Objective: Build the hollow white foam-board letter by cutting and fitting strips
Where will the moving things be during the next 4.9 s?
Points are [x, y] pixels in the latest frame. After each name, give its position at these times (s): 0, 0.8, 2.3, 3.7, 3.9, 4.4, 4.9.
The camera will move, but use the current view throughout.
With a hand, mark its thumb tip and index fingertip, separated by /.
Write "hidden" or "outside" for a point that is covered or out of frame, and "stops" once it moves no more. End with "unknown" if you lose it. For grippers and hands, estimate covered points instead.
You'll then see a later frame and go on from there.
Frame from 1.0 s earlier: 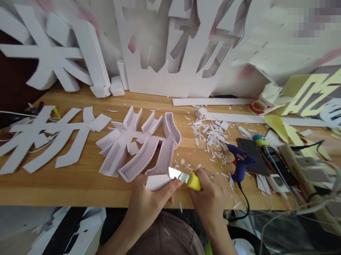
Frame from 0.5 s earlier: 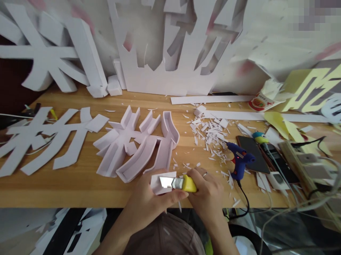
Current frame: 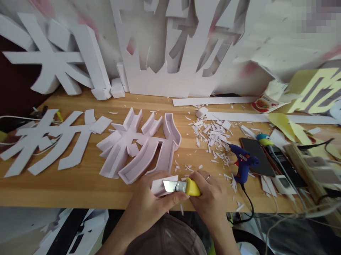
left hand: [185, 192]/[174, 182] [180, 188]/[170, 198] [183, 187]/[175, 193] [182, 199]/[171, 213] [183, 196]/[172, 211] [185, 194]/[173, 213] [182, 189]/[172, 205]

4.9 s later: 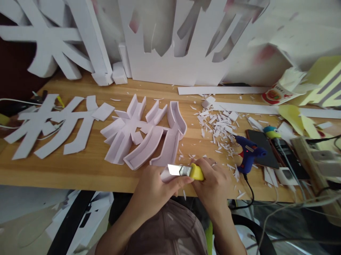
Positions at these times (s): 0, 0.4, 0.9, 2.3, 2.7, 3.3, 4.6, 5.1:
yellow utility knife: [196, 172] [192, 179] [190, 175] [178, 187] [179, 187] [177, 183] [176, 179] [175, 177]
small white foam-board strip: [167, 174] [176, 171] [173, 169] [172, 167] [173, 169] [170, 166] [158, 171] [165, 164]
left hand: [188, 176]/[178, 190] [193, 184]/[189, 182] [192, 176]/[183, 185] [176, 202]/[182, 166] [180, 198]/[182, 170] [178, 188]/[180, 166] [177, 181]/[172, 164] [183, 188]/[175, 164]
right hand: [193, 164]/[191, 168] [190, 170]/[188, 174] [185, 168]/[186, 173] [171, 187]/[174, 182] [171, 189]/[176, 181] [169, 182]/[175, 180] [166, 179]/[173, 177] [165, 180]/[172, 176]

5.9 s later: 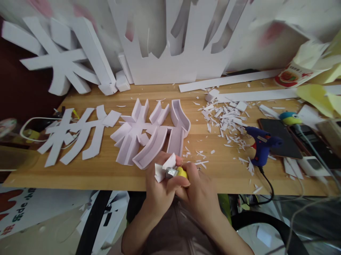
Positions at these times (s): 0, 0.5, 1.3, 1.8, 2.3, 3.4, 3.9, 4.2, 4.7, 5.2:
yellow utility knife: [181, 173] [182, 175] [179, 176] [179, 176] [180, 171] [223, 150] [227, 154] stops
small white foam-board strip: [169, 164] [169, 162] [158, 166] [153, 169] [155, 164] [165, 162] [171, 171] [158, 161] [144, 119] [143, 128]
left hand: [189, 178]/[181, 164] [186, 180]/[181, 163] [179, 166]/[174, 164] [177, 160]/[173, 164] [176, 158]/[176, 158] [175, 158]/[175, 159] [184, 171]/[183, 179] unknown
right hand: [170, 180]/[179, 173] [172, 177]/[180, 172] [170, 176]/[178, 173] [170, 178]/[179, 173] [173, 172]/[182, 168] [217, 151]/[226, 144] [181, 167]/[180, 164] [174, 155]/[168, 151] [146, 125]/[147, 128] [144, 128]/[146, 131]

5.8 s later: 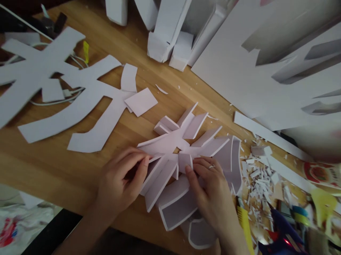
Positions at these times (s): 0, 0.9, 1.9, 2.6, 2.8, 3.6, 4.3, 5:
small white foam-board strip: [185, 163] [184, 166] [185, 162] [184, 165] [184, 166] [185, 165] hidden outside
left hand: [145, 160]/[152, 161] [147, 161]/[153, 165] [147, 158]/[154, 162] [150, 159]/[149, 170] stops
right hand: [188, 166]/[184, 175] [190, 167]/[187, 184] [190, 167]/[182, 172] [190, 168]/[186, 181] stops

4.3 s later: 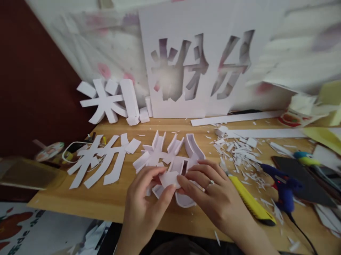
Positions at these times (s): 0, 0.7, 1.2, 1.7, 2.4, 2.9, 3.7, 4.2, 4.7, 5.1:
yellow utility knife: [247, 198] [241, 185] [249, 197] [244, 197] [238, 196] [238, 195] [237, 194] [237, 195] [233, 196] [245, 203]
small white foam-board strip: [170, 180] [229, 185] [233, 182] [233, 184] [232, 184] [232, 184] [233, 184] [235, 184] [232, 184] [233, 171]
left hand: [169, 183]/[167, 171] [223, 187]/[229, 183] [224, 184]/[232, 181] [223, 183]/[233, 182] [223, 183]/[233, 182] [223, 183]/[234, 183] [223, 182]/[235, 183] [227, 183]/[238, 183] [225, 180]/[232, 180] [225, 170]/[230, 166]
right hand: [186, 187]/[177, 180] [248, 195]/[249, 188] [262, 216]/[252, 192] [259, 221]/[254, 193] [259, 228]/[247, 193] [255, 226]/[248, 193] [261, 232]/[250, 193] [267, 234]/[247, 194] [265, 240]/[241, 198] [263, 232]/[252, 201]

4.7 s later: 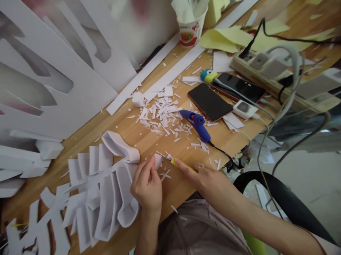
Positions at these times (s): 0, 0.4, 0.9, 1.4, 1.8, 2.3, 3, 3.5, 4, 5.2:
yellow utility knife: [173, 161] [176, 167] [159, 166] [167, 154] [148, 201] [139, 214] [137, 214] [131, 248] [127, 254] [76, 252]
small white foam-board strip: [158, 161] [114, 184] [61, 232] [102, 231] [107, 227] [131, 225] [117, 223] outside outside [67, 220]
left hand: [151, 163]/[156, 157] [106, 190]/[102, 187] [39, 250]/[23, 247] [94, 242]/[102, 230] [111, 221]/[117, 216] [141, 223]/[150, 231] [119, 218]/[130, 196] [121, 247]/[122, 227] [119, 245]/[118, 236] [52, 250]/[51, 245]
right hand: [202, 178]/[177, 160] [196, 178]/[178, 162] [162, 170]/[161, 156] [171, 156]/[178, 147] [155, 205]/[155, 184] [132, 216]/[145, 209] [133, 214]/[143, 207] outside/[155, 217] outside/[150, 214] [70, 223]/[65, 219]

